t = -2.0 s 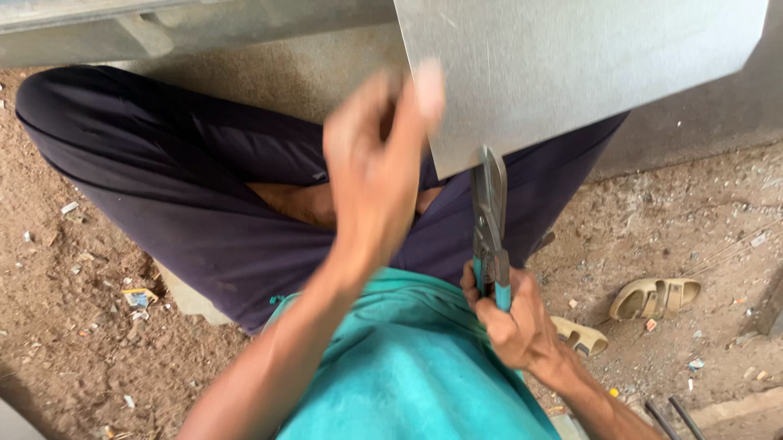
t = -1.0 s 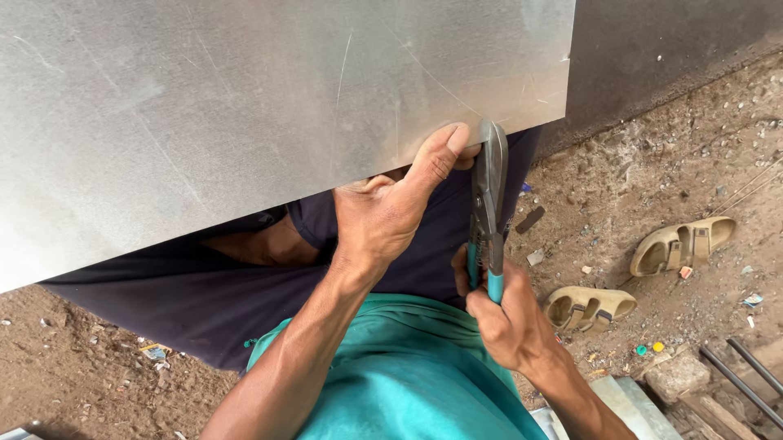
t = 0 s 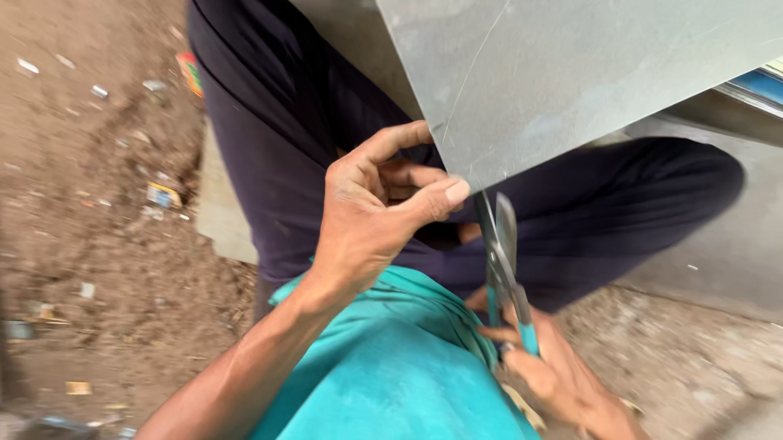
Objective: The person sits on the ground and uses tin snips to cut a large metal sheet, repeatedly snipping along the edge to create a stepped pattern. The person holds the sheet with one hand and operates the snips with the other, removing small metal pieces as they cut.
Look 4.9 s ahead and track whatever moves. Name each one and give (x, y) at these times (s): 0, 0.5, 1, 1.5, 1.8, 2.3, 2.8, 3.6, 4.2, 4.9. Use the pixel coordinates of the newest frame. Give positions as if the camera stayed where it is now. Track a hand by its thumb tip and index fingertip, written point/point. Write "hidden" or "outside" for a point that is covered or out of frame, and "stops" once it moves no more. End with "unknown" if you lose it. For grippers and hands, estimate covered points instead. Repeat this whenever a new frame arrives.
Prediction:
tin snips with teal handles: (505, 271) (481, 245) (483, 250) (484, 234) (499, 230) (589, 288) (594, 263) (596, 259) (576, 258) (560, 286)
large silver metal sheet: (563, 67) (486, 48) (484, 51) (493, 47) (503, 34) (552, 63) (562, 84) (555, 87) (521, 65) (526, 65)
small narrow metal strip: hidden hidden hidden (427, 167) (406, 165) hidden hidden hidden hidden hidden
left hand: (449, 190)/(435, 144) (408, 180)/(362, 149) (413, 183)/(373, 163) (428, 198)/(390, 174) (435, 186)/(403, 136) (530, 130)/(516, 102) (650, 205)/(631, 189) (655, 214)/(644, 196) (622, 190)/(608, 179) (670, 209)/(644, 181)
right hand: (511, 362)/(480, 305) (482, 328)/(462, 269) (486, 318)/(476, 299) (495, 308)/(484, 291) (518, 299)/(515, 290) (548, 350)/(533, 335) (543, 329)/(533, 276) (548, 313)/(532, 303) (544, 335)/(529, 270) (534, 350)/(519, 324)

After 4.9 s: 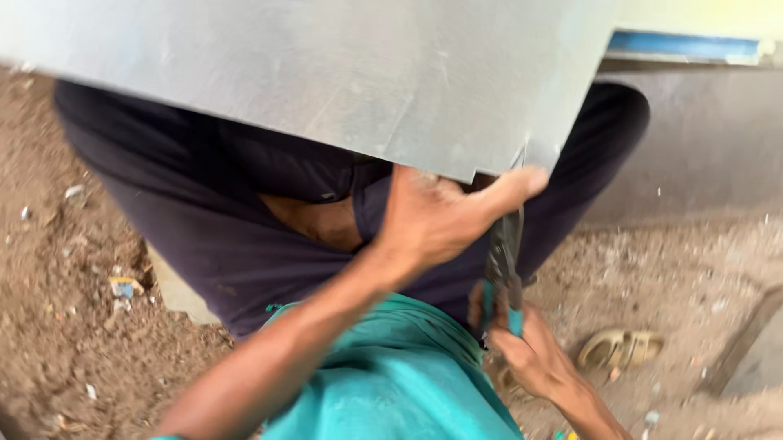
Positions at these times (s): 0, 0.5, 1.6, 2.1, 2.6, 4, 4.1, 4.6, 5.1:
tin snips with teal handles: (504, 257) (517, 255) (472, 241) (499, 217) (371, 209) (462, 210) (460, 208) (473, 210) (487, 225)
large silver metal sheet: (355, 67) (341, 71) (259, 87) outside outside (266, 81) (264, 82) (268, 81) (236, 61)
left hand: (545, 173)/(521, 147) (388, 190)/(378, 170) (306, 242)/(283, 191) outside/(45, 131) (191, 160)/(202, 136) (412, 141)/(420, 133) (407, 144)/(417, 134) (413, 155)/(422, 139) (424, 136)/(414, 135)
right hand: (492, 328)/(476, 304) (534, 323)/(510, 285) (515, 288)/(515, 285) (509, 284)/(504, 281) (380, 299)/(369, 270) (438, 299)/(424, 234) (435, 301)/(422, 229) (438, 286)/(432, 273) (479, 286)/(478, 278)

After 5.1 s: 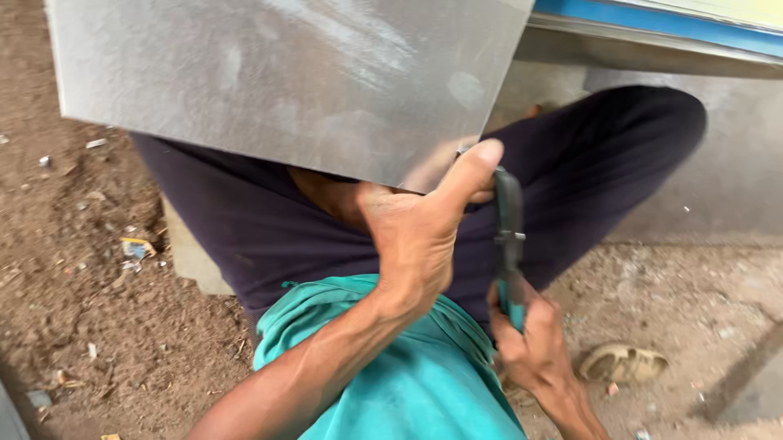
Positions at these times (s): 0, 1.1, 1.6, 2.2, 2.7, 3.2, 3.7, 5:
tin snips with teal handles: (510, 247) (499, 233) (461, 250) (442, 210) (484, 256) (439, 263) (412, 239) (412, 220)
large silver metal sheet: (294, 76) (375, 92) (292, 74) (277, 60) (318, 83) (319, 95) (436, 87) (714, 326)
left hand: (477, 167)/(465, 163) (523, 175)/(517, 157) (281, 198)/(256, 151) (260, 220)/(227, 144) (375, 208)/(375, 193) (152, 129)/(148, 125) (295, 206)/(242, 196) (663, 347)/(670, 325)
right hand: (499, 308)/(497, 299) (465, 307)/(453, 293) (478, 329)/(444, 274) (458, 290)/(449, 267) (483, 330)/(472, 308) (446, 350)/(431, 305) (428, 328)/(415, 306) (405, 311)/(405, 291)

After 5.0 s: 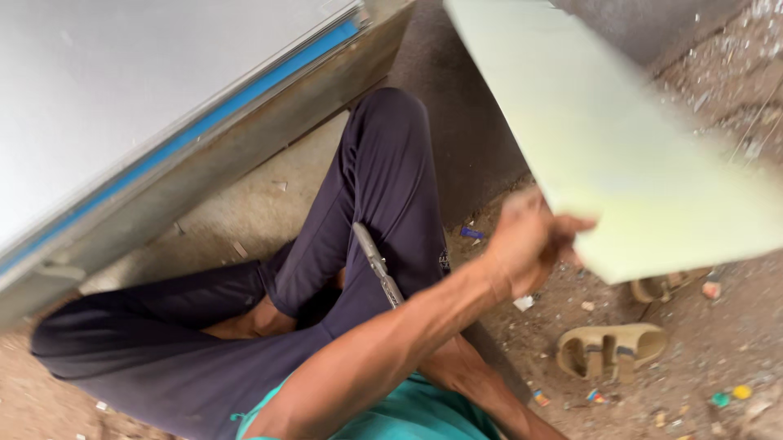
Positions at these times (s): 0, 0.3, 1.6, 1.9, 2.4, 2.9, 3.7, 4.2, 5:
tin snips with teal handles: (379, 266) (406, 332) (358, 298) (358, 298) (358, 298) (385, 275) (304, 261) (260, 306) (279, 294)
large silver metal sheet: (612, 153) (460, 18) (486, 151) (495, 157) (490, 143) stops
large silver metal sheet: (122, 79) (122, 79) (122, 79) (122, 79) (122, 79) (122, 79) outside outside outside
left hand: (580, 208)/(582, 184) (422, 96)/(484, 68) (495, 235)/(498, 251) (495, 235)/(499, 251) (501, 218)/(503, 214) (210, 197)/(155, 195) (67, 342)/(81, 321) (103, 316)/(117, 299) (45, 285)/(98, 313)
right hand: (402, 342)/(405, 325) (404, 344)/(410, 345) (492, 278)/(498, 281) (506, 281)/(515, 285) (477, 341)/(477, 331) (390, 323)/(420, 293) (341, 287)/(341, 280) (276, 376)/(278, 348) (299, 343)/(306, 334)

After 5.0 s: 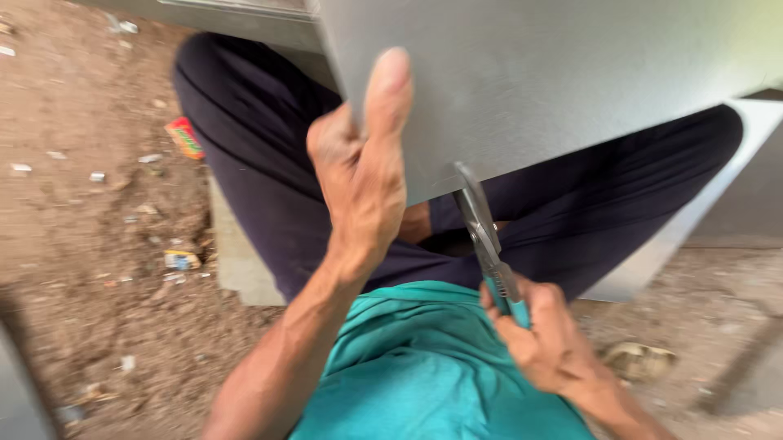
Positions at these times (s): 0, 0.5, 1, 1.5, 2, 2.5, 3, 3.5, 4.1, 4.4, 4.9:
tin snips with teal handles: (491, 248) (559, 269) (564, 264) (572, 253) (562, 245) (515, 233) (520, 202) (493, 230) (538, 257) (528, 256) (533, 264)
large silver metal sheet: (538, 73) (441, 110) (440, 125) (432, 126) (424, 106) (475, 55) (436, 56) (461, 63) (565, 87) (561, 101) (566, 100)
left hand: (390, 74)/(387, 152) (555, 194)/(551, 193) (563, 204)/(560, 190) (562, 214)/(560, 204) (531, 193)/(523, 171) (415, 194)/(369, 132) (378, 198)/(341, 131) (403, 188)/(362, 124) (515, 197)/(490, 139) (517, 196)/(490, 134) (512, 190)/(510, 152)
right hand: (499, 316)/(489, 303) (531, 358)/(511, 290) (539, 339)/(525, 305) (545, 319)/(529, 292) (559, 287)/(558, 275) (558, 312)/(506, 262) (569, 274)/(539, 243) (529, 310)/(481, 261) (532, 352)/(498, 287) (525, 338)/(503, 283) (531, 333)/(518, 307)

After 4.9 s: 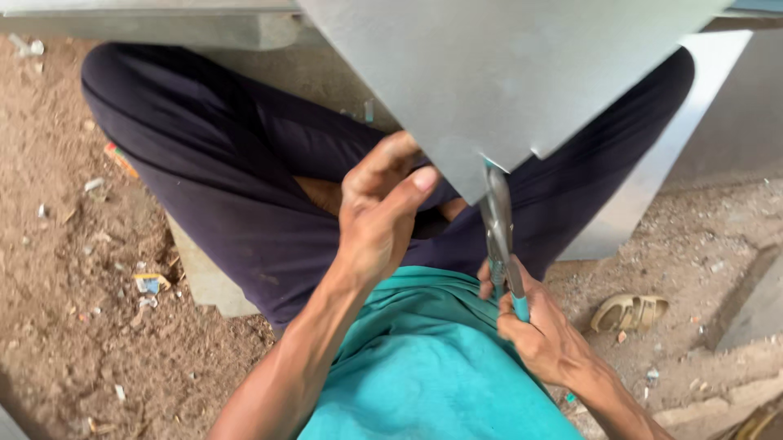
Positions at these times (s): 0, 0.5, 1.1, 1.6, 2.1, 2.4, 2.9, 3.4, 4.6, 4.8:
tin snips with teal handles: (502, 244) (532, 245) (535, 234) (545, 243) (547, 234) (533, 251) (542, 241) (513, 263) (528, 260) (540, 243)
large silver metal sheet: (508, 67) (503, 48) (543, 11) (443, 64) (431, 78) (466, 87) (448, 96) (525, 100) outside outside
left hand: (456, 177)/(451, 133) (450, 187)/(444, 153) (458, 119)/(479, 77) (558, 177)/(552, 172) (559, 185)/(544, 176) (557, 180)/(545, 168) (544, 181)/(533, 172) (380, 191)/(369, 165) (714, 222)/(646, 160) (421, 191)/(405, 147)
right hand: (505, 317)/(491, 291) (532, 317)/(514, 306) (531, 308)/(515, 298) (524, 329)/(499, 284) (529, 310)/(512, 289) (518, 323)/(503, 283) (525, 311)/(510, 286) (521, 335)/(495, 299) (529, 307)/(522, 299) (548, 299)/(536, 287)

